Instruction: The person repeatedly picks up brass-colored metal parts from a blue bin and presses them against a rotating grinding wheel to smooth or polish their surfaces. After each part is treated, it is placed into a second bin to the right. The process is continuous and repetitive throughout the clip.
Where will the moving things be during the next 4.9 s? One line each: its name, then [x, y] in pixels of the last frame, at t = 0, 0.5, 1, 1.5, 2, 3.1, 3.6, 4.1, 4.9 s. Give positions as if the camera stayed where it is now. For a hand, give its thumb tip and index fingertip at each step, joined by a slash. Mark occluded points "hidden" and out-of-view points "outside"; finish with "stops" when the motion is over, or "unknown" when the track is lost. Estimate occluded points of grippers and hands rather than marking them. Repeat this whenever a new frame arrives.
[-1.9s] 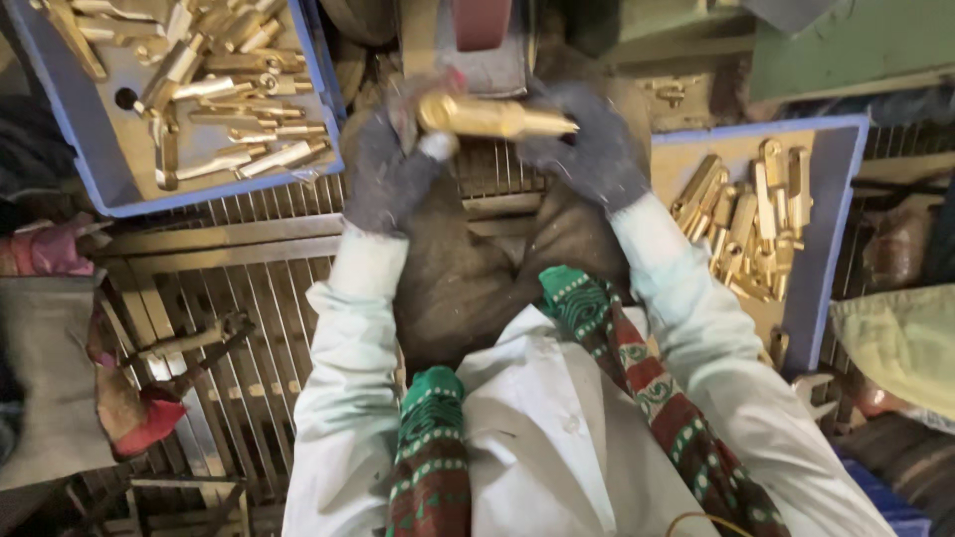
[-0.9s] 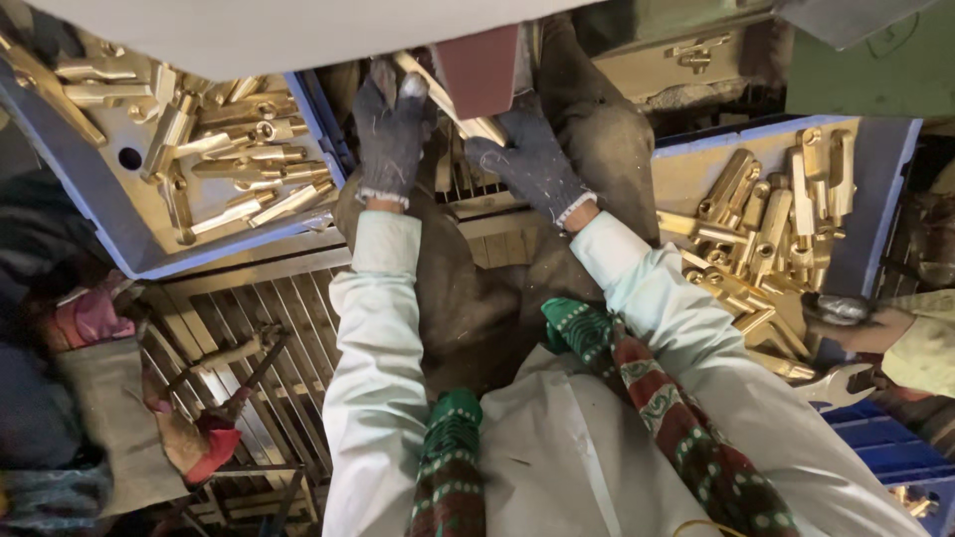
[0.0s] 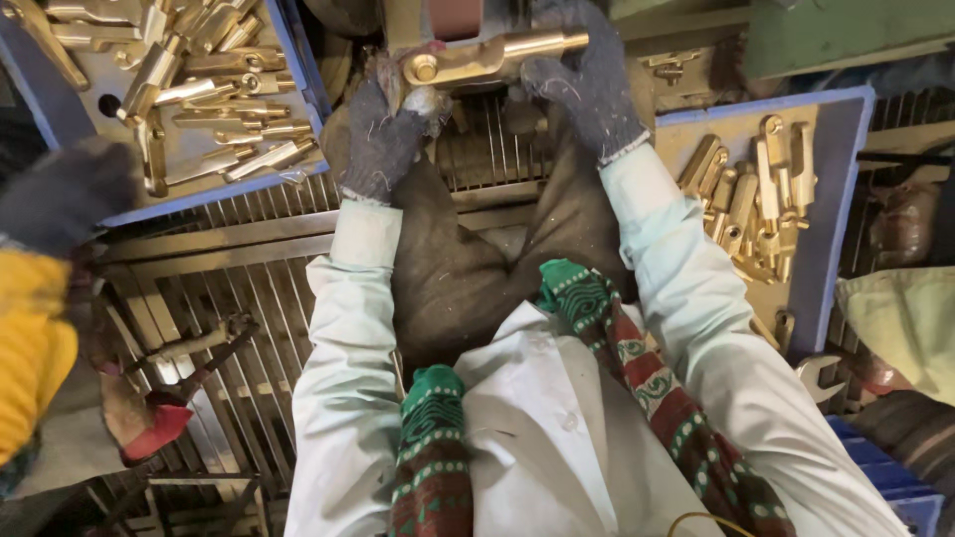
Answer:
brass rod with eye end: [495, 54] [482, 41] [483, 41] [531, 98] [535, 54] [514, 55] [499, 39] [489, 30] [467, 102]
worn reddish-grey cloth pad: [395, 75] [408, 69] [406, 69] [442, 95] [458, 64] [434, 86] [419, 74] [412, 63] [429, 72]
left hand: [433, 86]/[427, 51] [433, 62]/[436, 70] [438, 64]/[436, 61] [474, 129]/[469, 88] [484, 68]/[482, 61] [461, 91]/[454, 84] [450, 69]/[448, 62] [442, 61]/[439, 51] [454, 70]/[466, 60]
right hand: [535, 72]/[551, 16] [522, 37]/[545, 7] [525, 39]/outside [571, 112]/[591, 59] [568, 53]/[584, 28] [557, 65]/[600, 19] [539, 49]/[570, 6] [524, 33]/outside [466, 175]/[463, 111]

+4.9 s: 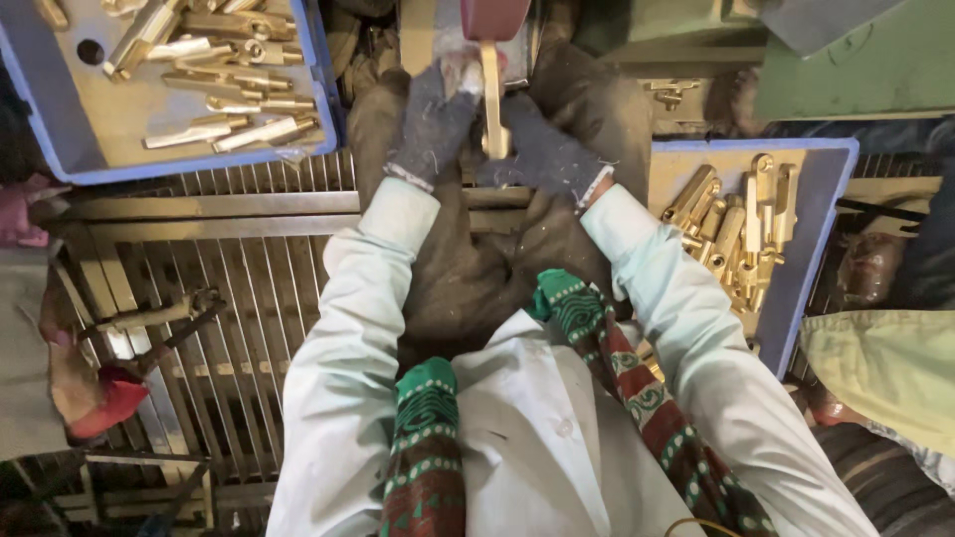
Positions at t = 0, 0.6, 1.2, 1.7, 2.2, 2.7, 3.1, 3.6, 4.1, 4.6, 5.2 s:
brass rod with eye end: [492, 104] [514, 121] [528, 174] [525, 124] [516, 95] [471, 168] [215, 48] [143, 81] stops
brass rod with eye end: hidden hidden hidden hidden hidden hidden hidden [682, 212] [540, 189] [555, 94] [517, 58]
worn reddish-grey cloth pad: [457, 69] [477, 95] [497, 139] [501, 81] [481, 76] [442, 112] [285, 101] [487, 123] [509, 148] [475, 84] [438, 59]
left hand: [483, 70]/[494, 62] [496, 107]/[495, 92] [538, 187]/[526, 122] [509, 92]/[523, 84] [495, 71]/[511, 72] [443, 136]/[448, 103] [263, 94]/[264, 77] [460, 113]/[483, 100] [524, 198]/[529, 156] [500, 123]/[502, 78] [475, 62]/[469, 58]
right hand: [479, 177]/[482, 112] [514, 155]/[504, 133] [507, 224]/[524, 176] [500, 197]/[510, 144] [513, 121]/[495, 120] [496, 233]/[506, 186] [675, 193]/[686, 186] [677, 235]/[687, 238] [549, 235]/[553, 152] [590, 99]/[591, 70] [560, 63]/[571, 28]

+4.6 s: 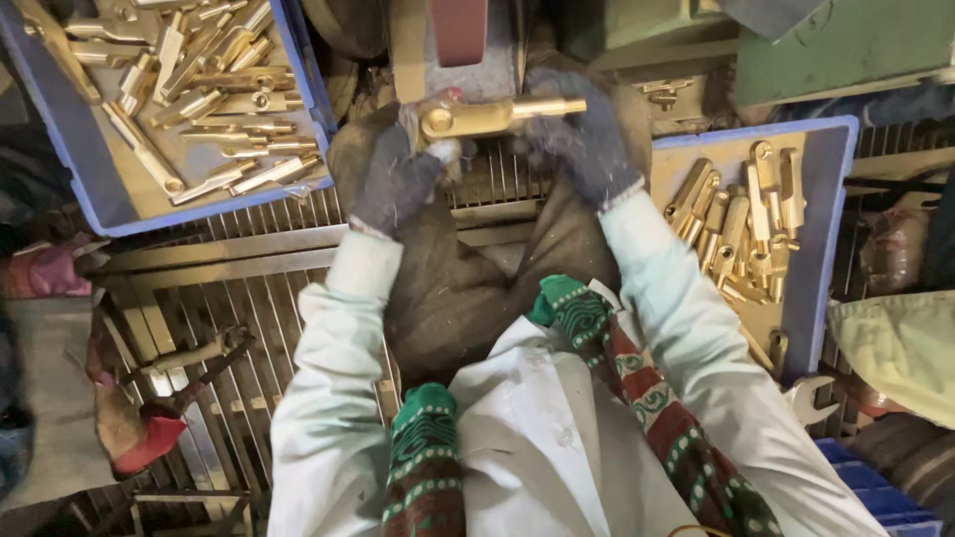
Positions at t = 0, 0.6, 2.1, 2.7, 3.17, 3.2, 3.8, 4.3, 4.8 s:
brass rod with eye end: [501, 115] [474, 83] [445, 78] [438, 85] [479, 143] [478, 139] [479, 96] [478, 87] [506, 135]
worn reddish-grey cloth pad: [425, 113] [398, 93] [394, 49] [381, 59] [382, 130] [382, 126] [397, 109] [399, 100] [421, 130]
left hand: [452, 147]/[452, 105] [432, 92]/[428, 88] [417, 59]/[401, 51] [406, 61]/[387, 46] [420, 166]/[406, 124] [418, 164]/[409, 122] [430, 105]/[429, 107] [428, 90]/[429, 97] [446, 152]/[445, 106]
right hand: [532, 116]/[536, 89] [515, 83]/[525, 50] [459, 114]/[457, 105] [449, 122]/[448, 115] [515, 174]/[528, 120] [516, 170]/[528, 118] [516, 95]/[541, 57] [518, 86]/[542, 55] [535, 148]/[558, 103]

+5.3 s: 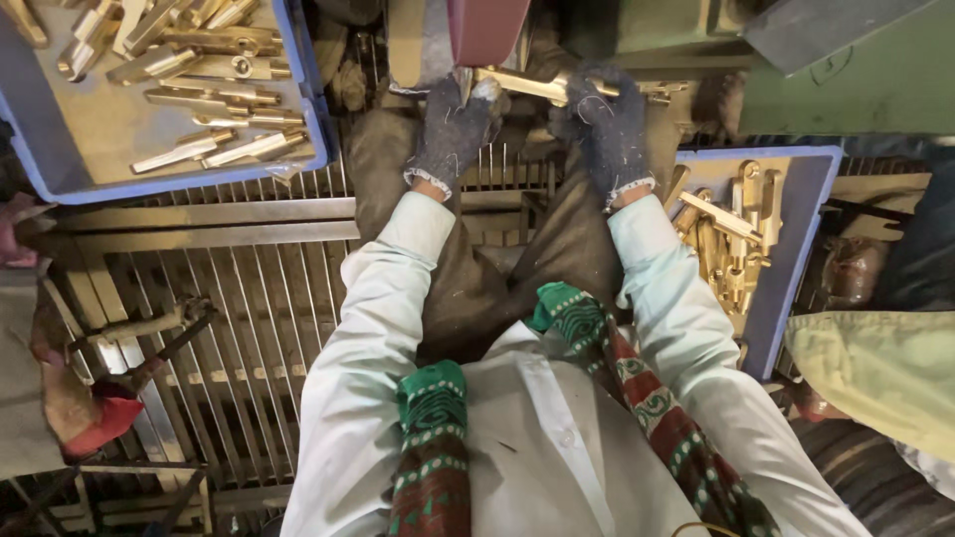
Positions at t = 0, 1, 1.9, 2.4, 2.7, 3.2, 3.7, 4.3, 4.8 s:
brass rod with eye end: [543, 87] [533, 81] [518, 58] [543, 183] [530, 182] [490, 121] [503, 132] [504, 180] [501, 146]
worn reddish-grey cloth pad: [464, 84] [451, 84] [425, 65] [459, 148] [470, 143] [458, 81] [468, 85] [475, 145] [478, 103]
left hand: [495, 89]/[492, 82] [469, 87]/[453, 77] [458, 63]/[463, 50] [488, 195]/[480, 134] [498, 185]/[487, 130] [477, 80]/[488, 74] [482, 85]/[488, 90] [513, 203]/[496, 136] [490, 117]/[501, 88]
right hand: [582, 91]/[594, 67] [563, 74]/[582, 51] [558, 56]/[564, 27] [564, 217]/[598, 163] [536, 234]/[548, 164] [481, 193]/[482, 134] [516, 154]/[492, 148] [501, 239]/[520, 180] [479, 215]/[497, 153]

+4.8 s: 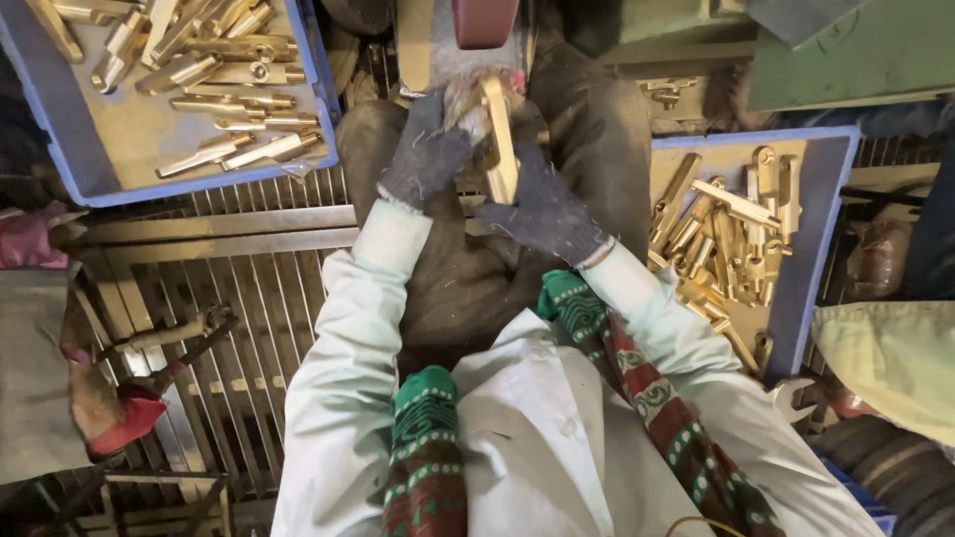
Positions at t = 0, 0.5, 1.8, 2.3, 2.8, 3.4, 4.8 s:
brass rod with eye end: [498, 142] [492, 129] [179, 86] stops
brass rod with eye end: [675, 188] [675, 188] [669, 173] [638, 160] [518, 123] [501, 62] [470, 57]
worn reddish-grey cloth pad: [472, 98] [461, 90] [297, 146] [466, 120] [442, 110] [426, 73] [410, 12]
left hand: [484, 112]/[493, 83] [472, 88]/[485, 88] [256, 152]/[277, 139] [472, 134]/[474, 108] [463, 155]/[459, 120] [460, 76]/[455, 72] [429, 30]/[404, 7]
right hand: [478, 207]/[493, 147] [472, 157]/[474, 150] [645, 190]/[663, 196] [628, 226]/[642, 179] [558, 127]/[568, 88] [539, 56]/[554, 24] [492, 89]/[487, 87]

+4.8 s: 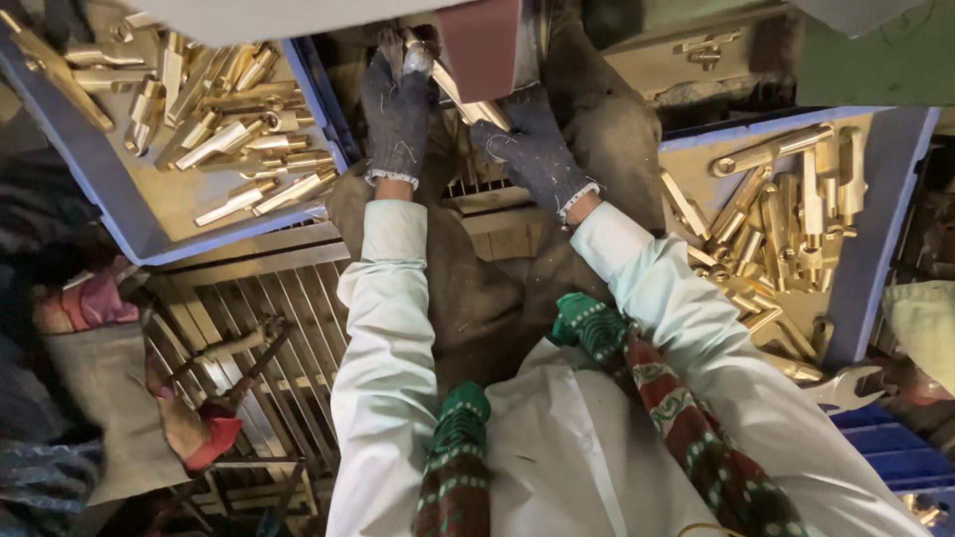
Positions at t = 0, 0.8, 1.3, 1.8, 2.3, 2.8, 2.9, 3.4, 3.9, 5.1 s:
brass rod with eye end: [460, 92] [474, 146] [479, 111] [474, 95] [490, 121] [530, 184] [534, 154] [528, 112] [523, 113] [500, 114]
worn reddish-grey cloth pad: [394, 51] [373, 122] [383, 139] [401, 117] [406, 144] [438, 184] [442, 160] [451, 121] [441, 125] [427, 134]
left hand: [415, 69]/[387, 45] [406, 161]/[373, 121] [416, 149]/[415, 120] [427, 112]/[433, 114] [438, 136]/[438, 124] [465, 222]/[465, 162] [472, 185]/[475, 138] [475, 119]/[469, 115] [468, 125]/[465, 121] [452, 134]/[451, 128]
right hand: [482, 136]/[478, 130] [505, 193]/[517, 141] [512, 124]/[529, 79] [519, 90]/[559, 52] [519, 123]/[537, 80] [567, 195]/[585, 144] [570, 164]/[587, 115] [560, 113]/[579, 82] [555, 114]/[577, 70] [531, 111]/[556, 74]

